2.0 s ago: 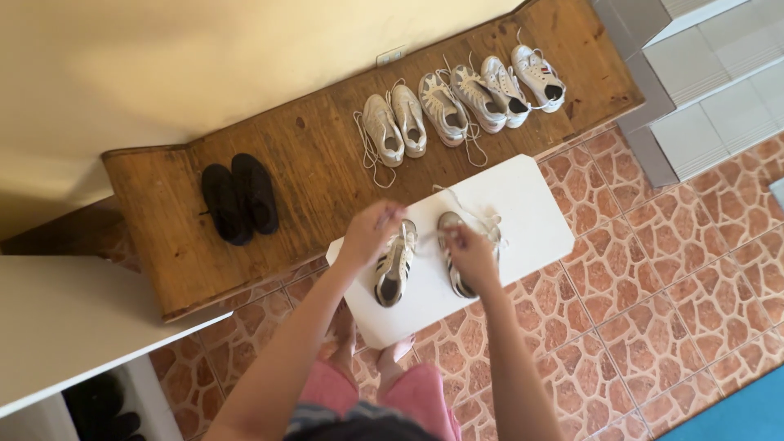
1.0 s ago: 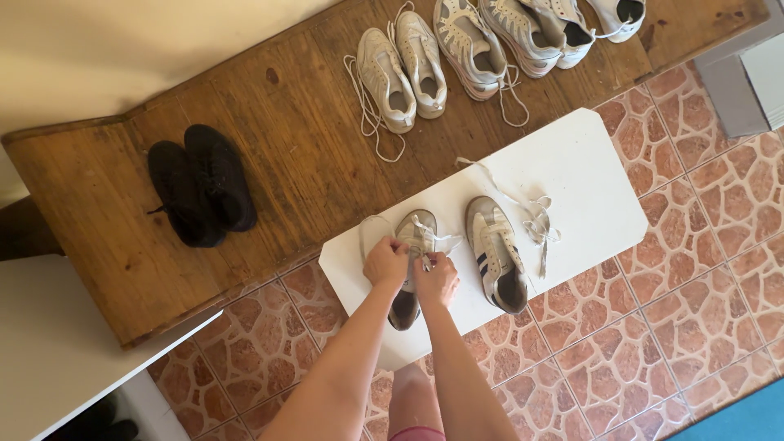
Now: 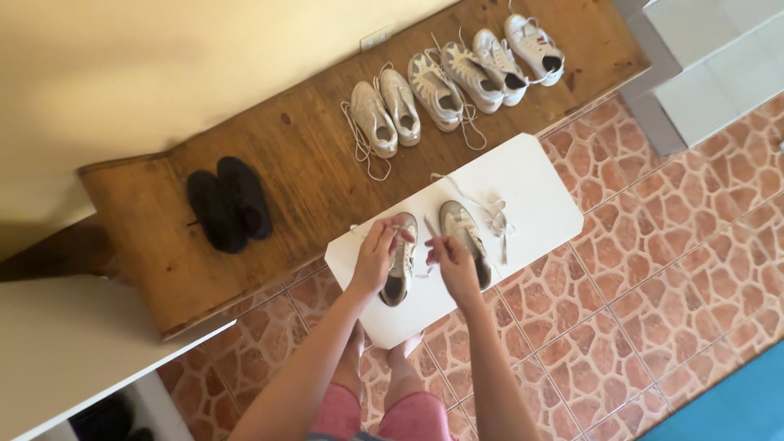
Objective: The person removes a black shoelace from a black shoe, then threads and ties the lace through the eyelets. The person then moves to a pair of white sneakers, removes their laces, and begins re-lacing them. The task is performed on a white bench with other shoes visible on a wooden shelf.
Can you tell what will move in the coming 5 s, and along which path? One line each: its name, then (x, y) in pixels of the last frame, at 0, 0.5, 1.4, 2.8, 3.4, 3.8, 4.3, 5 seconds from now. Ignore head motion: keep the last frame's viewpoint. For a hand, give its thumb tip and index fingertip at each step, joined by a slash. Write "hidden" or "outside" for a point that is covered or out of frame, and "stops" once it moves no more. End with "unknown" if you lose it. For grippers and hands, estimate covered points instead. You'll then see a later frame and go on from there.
white flat shoelace: (413, 249) (448, 257) (450, 248) (414, 263) (405, 229) stops
left hand: (393, 230)/(405, 223) (444, 237)/(459, 219) (453, 237)/(449, 206) (395, 200)/(399, 190) (396, 225)/(397, 223) (402, 234)/(405, 226) (400, 233)/(400, 232) (402, 228)/(400, 236)
right hand: (435, 240)/(429, 246) (463, 254)/(455, 245) (461, 238)/(458, 228) (473, 241)/(470, 237) (417, 237)/(420, 237) (410, 236)/(415, 239) (408, 232)/(411, 231) (404, 230)/(407, 230)

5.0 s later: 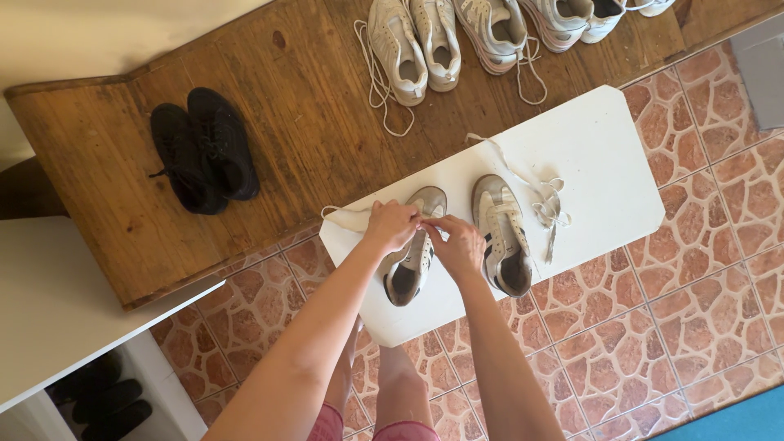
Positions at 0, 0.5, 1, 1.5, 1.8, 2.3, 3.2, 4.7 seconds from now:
white flat shoelace: (419, 220) (417, 229) (414, 225) (415, 227) (414, 226) (414, 220) (412, 253) (401, 258)
left hand: (420, 218)/(417, 226) (409, 241)/(407, 229) (400, 234)/(403, 224) (406, 236)/(407, 225) (405, 228)/(405, 225) (405, 226)/(404, 222) (400, 265)/(406, 260) (402, 281)/(392, 262)
right hand: (424, 226)/(427, 225) (419, 239)/(425, 239) (409, 232)/(415, 233) (411, 233)/(416, 235) (410, 236)/(413, 234) (411, 234)/(414, 230) (414, 254)/(419, 250) (412, 258)/(415, 255)

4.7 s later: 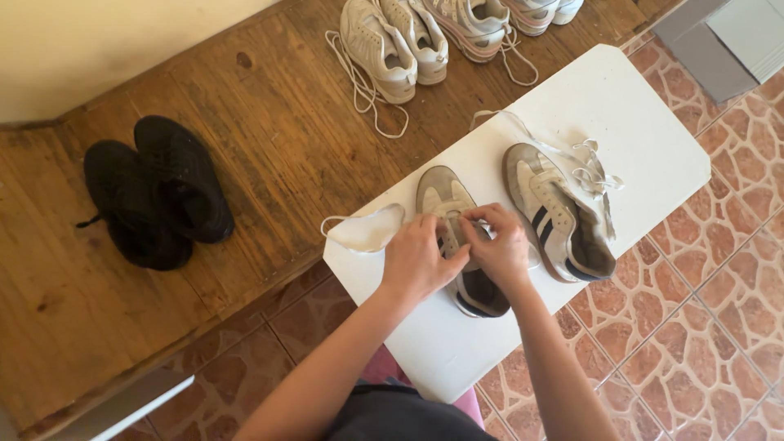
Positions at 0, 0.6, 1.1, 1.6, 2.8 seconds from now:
white sneaker with dark stripes: (461, 241) (460, 253) (461, 250) (457, 254) (457, 257)
left hand: (464, 245)/(440, 229) (434, 236)/(439, 225) (438, 237)/(440, 228) (445, 234)/(440, 229) (446, 231)/(441, 227)
right hand: (463, 222)/(466, 217) (454, 236)/(459, 235) (455, 234)/(458, 236) (455, 234)/(456, 231) (454, 235)/(467, 232)

